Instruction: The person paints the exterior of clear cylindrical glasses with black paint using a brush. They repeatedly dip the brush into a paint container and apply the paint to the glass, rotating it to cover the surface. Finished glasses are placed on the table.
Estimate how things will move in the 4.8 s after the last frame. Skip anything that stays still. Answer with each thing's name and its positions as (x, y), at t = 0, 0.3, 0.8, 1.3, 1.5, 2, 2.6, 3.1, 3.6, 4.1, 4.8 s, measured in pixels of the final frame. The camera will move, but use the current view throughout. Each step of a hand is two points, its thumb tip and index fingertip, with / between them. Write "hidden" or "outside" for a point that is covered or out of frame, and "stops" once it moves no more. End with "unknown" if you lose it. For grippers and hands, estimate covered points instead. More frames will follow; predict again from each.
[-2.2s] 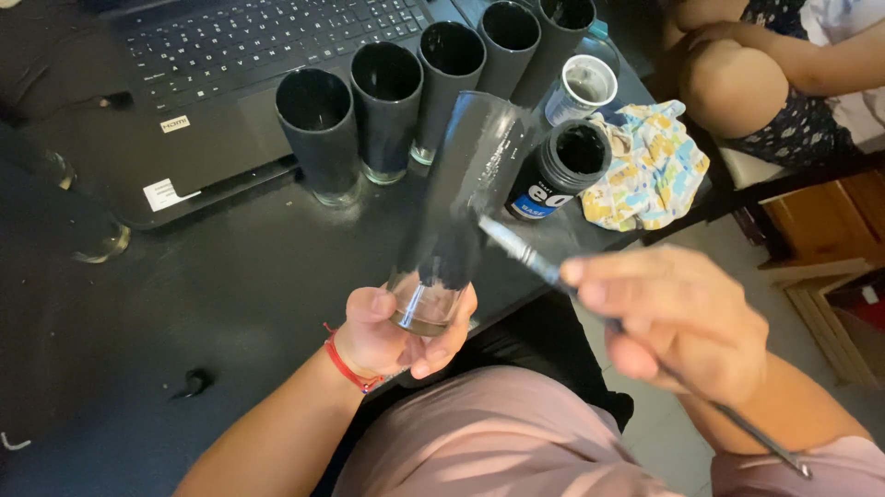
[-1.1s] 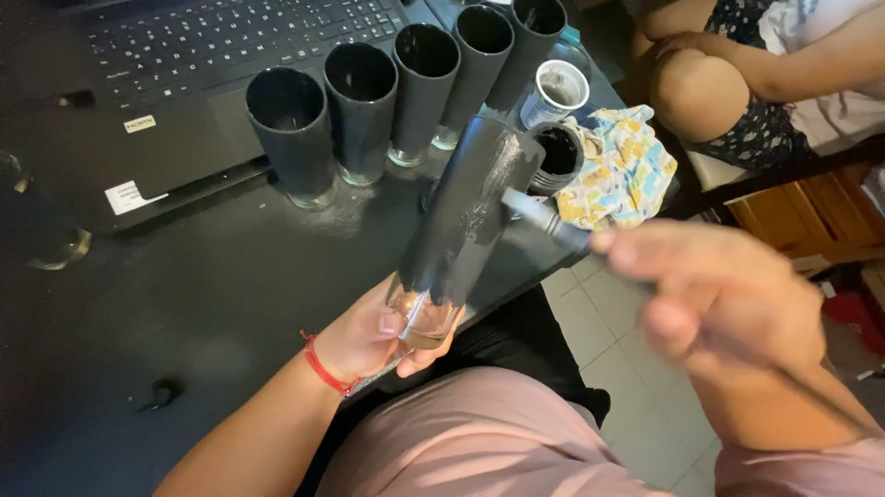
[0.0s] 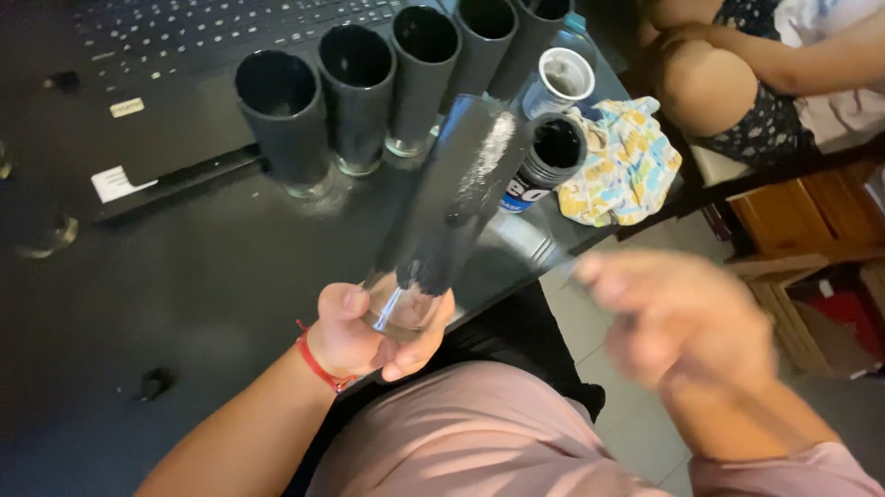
tall black-painted glass: (449, 211) (447, 204) (450, 199) (444, 203) (453, 202) (462, 205) (451, 218) (439, 209) (434, 205) (430, 199) (437, 217)
black-handled paintbrush: (643, 320) (641, 307) (598, 378) (587, 392) (627, 304) (624, 332) (604, 354) (620, 329) (593, 368) (590, 338) (672, 289)
left hand: (364, 310)/(434, 329) (370, 312)/(421, 336) (378, 309)/(440, 325) (400, 318)/(415, 331) (410, 313)/(401, 326) (418, 320)/(411, 324) (363, 310)/(426, 342) (353, 297)/(420, 335) (345, 288)/(414, 335) (335, 280)/(401, 335) (340, 302)/(408, 350)
right hand: (650, 353)/(676, 332) (657, 358)/(685, 337) (614, 411)/(636, 391) (611, 403)/(578, 350) (628, 347)/(639, 317) (631, 358)/(628, 331) (637, 391)/(621, 364) (627, 363)/(626, 350) (613, 385)/(617, 363) (610, 380)/(623, 356) (685, 319)/(702, 295)

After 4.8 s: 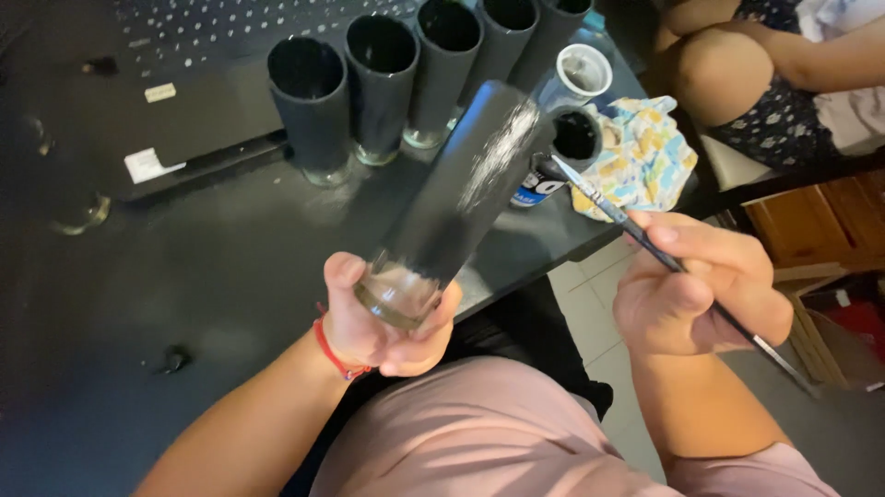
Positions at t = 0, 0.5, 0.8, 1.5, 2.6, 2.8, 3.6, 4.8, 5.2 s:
tall black-painted glass: (452, 202) (456, 216) (454, 222) (451, 208) (467, 231) (465, 234) (475, 240) (487, 256) (500, 260)
black-handled paintbrush: (680, 272) (619, 328) (625, 351) (689, 237) (706, 288) (682, 311) (684, 350) (812, 267) (754, 307)
left hand: (358, 279)/(420, 330) (360, 283)/(419, 337) (358, 291)/(417, 343) (353, 283)/(412, 340) (366, 305)/(429, 352) (370, 308)/(434, 352) (377, 313)/(445, 350) (394, 330)/(468, 354) (401, 335)/(468, 351)
right hand: (692, 299)/(710, 278) (649, 374)/(644, 354) (638, 384)/(633, 353) (703, 257)/(699, 238) (694, 321)/(705, 304) (684, 339)/(690, 318) (683, 364)/(691, 344) (853, 301)/(786, 290) (782, 364)/(751, 329)

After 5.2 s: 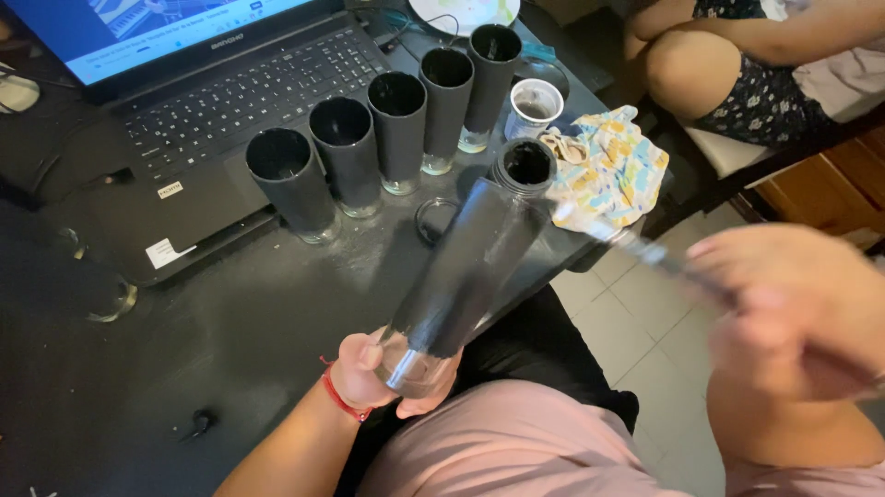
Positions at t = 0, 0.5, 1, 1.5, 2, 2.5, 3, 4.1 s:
tall black-painted glass: (460, 283) (431, 241) (332, 262) (281, 312) (479, 133) (300, 107) (159, 228) (320, 193)
black-handled paintbrush: (712, 286) (763, 289) (656, 304) (617, 367) (624, 353) (523, 328) (468, 313) (498, 401)
left hand: (377, 365)/(447, 371) (437, 351)/(430, 322) (378, 379)/(331, 374) (513, 493)/(434, 430) outside/(440, 383) (454, 456)/(350, 356) (443, 460)/(307, 398) (478, 455)/(274, 417)
right hand: (744, 337)/(717, 307) (811, 279)/(778, 311) (692, 335)/(690, 317) outside/(558, 439) (503, 469)/(557, 400) (497, 425)/(476, 301) (483, 364)/(441, 285) (454, 347)/(332, 343)

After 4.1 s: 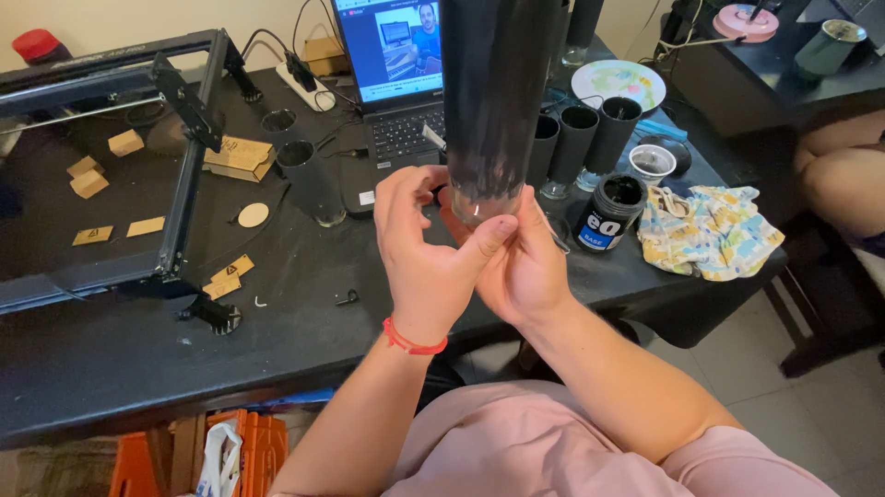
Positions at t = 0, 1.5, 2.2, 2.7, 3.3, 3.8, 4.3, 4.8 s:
tall black-painted glass: (495, 90) (501, 114) (496, 137) (488, 174) (484, 168) (460, 212) (484, 247) (462, 238)
black-handled paintbrush: (532, 221) (536, 243) (537, 262) (541, 224) (755, 192) (704, 177) (674, 172) (663, 174)
left hand: (515, 218)/(447, 176) (531, 229)/(463, 204) (509, 235)/(498, 230) (518, 247)/(518, 227) (516, 240)/(510, 235) (514, 246)/(512, 235) (499, 250)/(501, 249) (493, 249)/(505, 258)
right hand: (520, 185)/(475, 159) (536, 201)/(467, 194) (526, 249)/(518, 224) (512, 279)/(527, 233) (756, 188)/(735, 188) (685, 182)/(683, 178) (647, 172)/(646, 170) (636, 174)/(634, 180)

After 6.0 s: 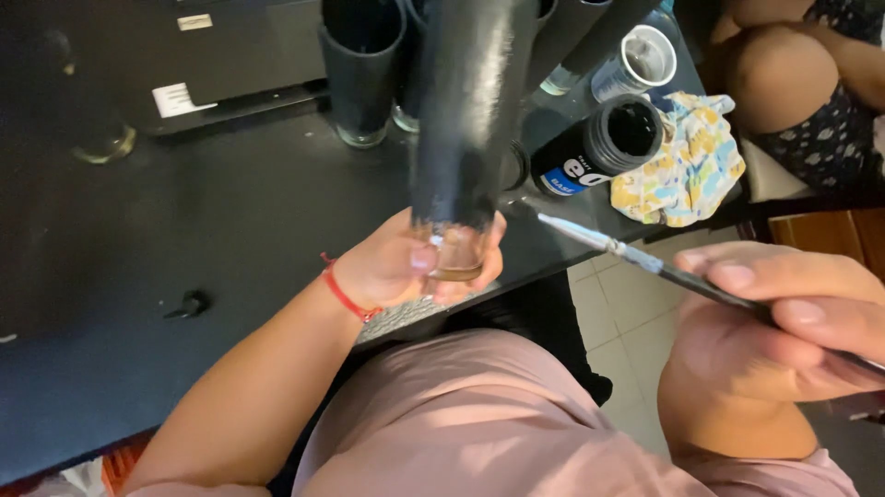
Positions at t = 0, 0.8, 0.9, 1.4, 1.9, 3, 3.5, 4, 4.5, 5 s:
tall black-painted glass: (467, 117) (474, 111) (484, 114) (510, 112) (513, 109) (534, 133) (528, 129) (531, 133) (529, 136) (541, 154)
black-handled paintbrush: (705, 289) (710, 313) (697, 302) (696, 307) (664, 343) (685, 349) (670, 341) (723, 289) (650, 330) (800, 300)
left hand: (436, 263)/(494, 247) (482, 249)/(511, 221) (486, 254)/(486, 251) (500, 261)/(489, 244) (498, 249)/(473, 228) (494, 261)/(472, 239) (504, 255)/(454, 233) (505, 258)/(451, 230) (503, 254)/(446, 230) (494, 268)/(478, 244)
right hand: (801, 356)/(797, 311) (732, 359)/(750, 315) (719, 343)/(741, 307) (705, 337)/(711, 297) (654, 353)/(647, 327) (666, 356)/(665, 321) (664, 369)/(648, 362) (710, 266)/(743, 294) (651, 316)/(640, 281) (796, 289)/(836, 319)

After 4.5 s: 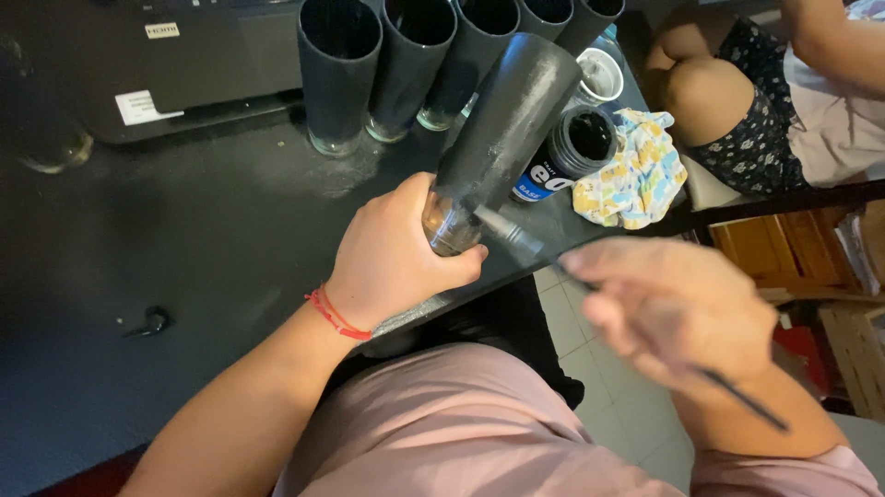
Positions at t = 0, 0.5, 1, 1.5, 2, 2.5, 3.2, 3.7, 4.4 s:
tall black-painted glass: (501, 141) (513, 157) (512, 163) (515, 168) (510, 170) (512, 171) (516, 178) (515, 173) (509, 173)
black-handled paintbrush: (622, 312) (748, 271) (745, 283) (764, 277) (784, 239) (830, 221) (829, 215) (771, 283) (715, 267)
left hand: (480, 253)/(425, 232) (473, 267)/(457, 244) (468, 271)/(441, 247) (471, 278)/(452, 257) (469, 279)/(449, 251) (472, 276)/(449, 248) (470, 281)/(447, 248) (479, 274)/(440, 243) (476, 266)/(430, 234)
right hand: (623, 298)/(611, 268) (745, 260)/(778, 286) (722, 255)/(763, 304) (742, 266)/(760, 255) (756, 216)/(785, 244) (813, 223)/(859, 224) (798, 209)/(840, 219) (736, 304)/(745, 279) (672, 274)/(678, 267)

